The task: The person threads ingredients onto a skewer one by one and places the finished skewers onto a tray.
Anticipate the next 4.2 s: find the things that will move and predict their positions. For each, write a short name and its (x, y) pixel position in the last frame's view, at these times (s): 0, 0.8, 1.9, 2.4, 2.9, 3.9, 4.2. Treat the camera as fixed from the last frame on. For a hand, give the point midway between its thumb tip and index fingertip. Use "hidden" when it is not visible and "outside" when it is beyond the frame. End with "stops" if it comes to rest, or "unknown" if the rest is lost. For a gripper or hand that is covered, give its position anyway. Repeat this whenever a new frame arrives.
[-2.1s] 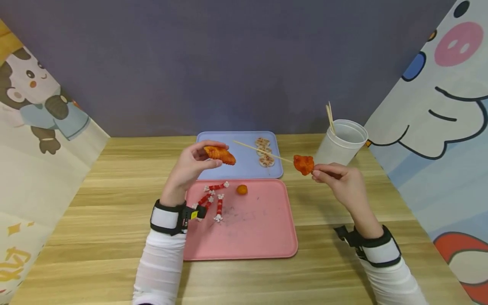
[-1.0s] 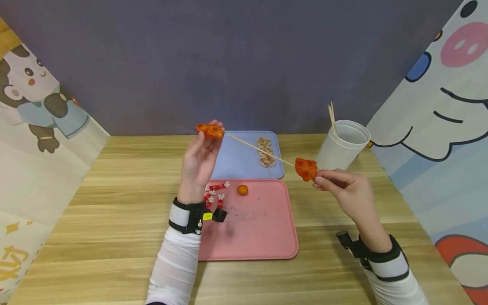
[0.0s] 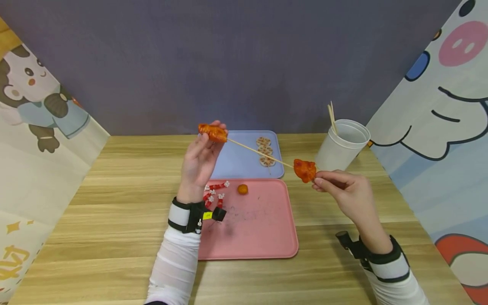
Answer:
orange toy chicken wing: (213, 132) (238, 142) (260, 154) (265, 157) (268, 159) (285, 161) (297, 162)
red-orange toy meat chunk: (305, 170) (296, 172) (295, 172) (295, 173) (294, 173) (308, 173) (318, 174)
bamboo skewer: (271, 158) (269, 158) (268, 159) (268, 158) (267, 158) (285, 161) (297, 162)
left hand: (211, 127) (239, 139) (260, 151) (267, 154) (272, 157) (250, 172) (247, 185)
right hand: (319, 179) (310, 182) (307, 184) (307, 183) (305, 184) (319, 183) (328, 184)

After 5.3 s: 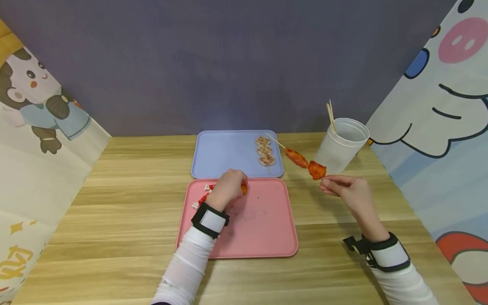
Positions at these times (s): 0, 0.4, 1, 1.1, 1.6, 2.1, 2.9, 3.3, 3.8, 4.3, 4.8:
orange toy chicken wing: (297, 158) (293, 157) (281, 152) (280, 151) (272, 152) (269, 157) (267, 161) (269, 160) (267, 162) stops
red-orange toy meat chunk: (317, 170) (314, 169) (306, 163) (304, 163) (297, 163) (296, 168) (296, 173) stops
bamboo skewer: (297, 158) (293, 157) (280, 151) (279, 150) (269, 151) (266, 155) (264, 160) (267, 158) (264, 161) stops
small orange toy meatball: (244, 189) (241, 185) (231, 159) (229, 156) (222, 144) (217, 138) (208, 132) (208, 133) (208, 134) (210, 134) (214, 134)
left hand: (245, 190) (244, 186) (235, 161) (233, 158) (221, 143) (216, 137) (206, 130) (207, 132) (206, 130) (209, 130) (212, 131)
right hand: (327, 180) (324, 179) (316, 174) (315, 173) (310, 174) (310, 178) (310, 182) stops

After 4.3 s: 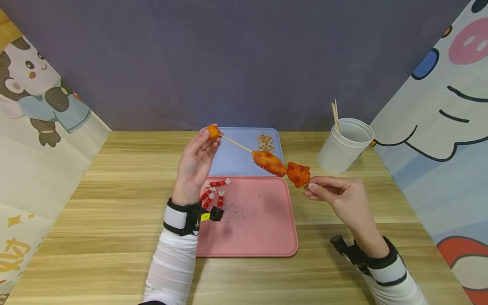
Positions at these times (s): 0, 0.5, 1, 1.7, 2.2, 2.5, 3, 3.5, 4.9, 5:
orange toy chicken wing: (269, 163) (269, 163) (269, 163) (270, 164) (265, 165) (266, 166) (265, 168) (261, 168) (252, 145) (252, 145)
red-orange toy meat chunk: (298, 175) (298, 174) (297, 175) (298, 175) (291, 177) (293, 178) (289, 181) (281, 185) (255, 157) (256, 157)
bamboo skewer: (266, 161) (266, 161) (266, 161) (267, 162) (265, 165) (266, 166) (265, 168) (261, 168) (252, 149) (253, 149)
small orange toy meatball: (213, 133) (216, 133) (226, 139) (232, 145) (245, 150) (246, 151) (246, 151) (248, 150) (249, 134) (250, 134)
left hand: (211, 128) (214, 129) (225, 135) (232, 143) (246, 151) (248, 151) (250, 150) (247, 149) (173, 164) (171, 163)
right hand: (312, 184) (312, 184) (311, 184) (310, 184) (305, 189) (304, 188) (298, 194) (288, 200) (258, 166) (258, 167)

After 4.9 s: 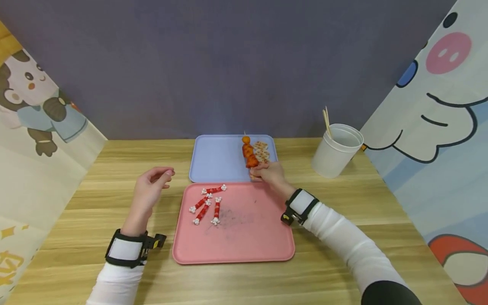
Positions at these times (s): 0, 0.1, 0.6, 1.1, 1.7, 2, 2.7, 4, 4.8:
red-orange toy meat chunk: (252, 162) (252, 162) (250, 169) stops
bamboo skewer: (249, 154) (249, 154) (246, 162) stops
left hand: (172, 170) (170, 170) (171, 169) (172, 169) (172, 169) (179, 168) (207, 157) (225, 160) (221, 158)
right hand: (254, 171) (254, 172) (250, 178) (250, 183) (249, 184) (256, 173) (327, 138) (336, 128) (342, 121)

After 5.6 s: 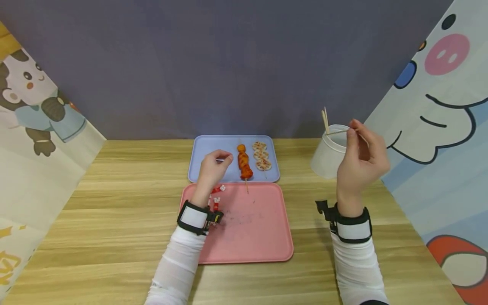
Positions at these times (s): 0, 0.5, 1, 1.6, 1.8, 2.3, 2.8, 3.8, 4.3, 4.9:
bamboo skewer: (342, 131) (305, 141) (285, 148) (280, 152) (280, 152) (273, 145) (245, 139) (249, 152) (258, 157) (277, 161)
left hand: (234, 156) (246, 153) (257, 157) (262, 162) (261, 164) (262, 163) (259, 159) (262, 158) (232, 168) (210, 185)
right hand: (356, 126) (321, 134) (296, 140) (290, 145) (288, 145) (289, 141) (289, 155) (284, 177) (294, 177) (312, 180)

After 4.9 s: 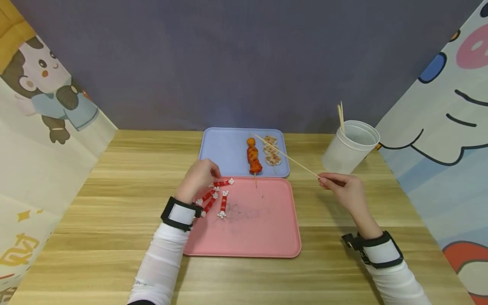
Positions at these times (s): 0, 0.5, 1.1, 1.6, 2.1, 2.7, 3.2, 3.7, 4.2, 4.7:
bamboo skewer: (288, 157) (288, 158) (284, 160) (271, 159) (267, 159) stops
red toy sausage with white ends: (222, 183) (223, 187) (224, 183) (221, 147) (218, 137) (223, 134) (222, 134) (223, 134) (225, 136) (225, 137)
left hand: (219, 179) (216, 184) (218, 182) (217, 151) (215, 141) (219, 138) (219, 138) (220, 138) (222, 140) (224, 142)
right hand: (324, 178) (324, 179) (321, 180) (314, 180) (309, 180) (309, 178) stops

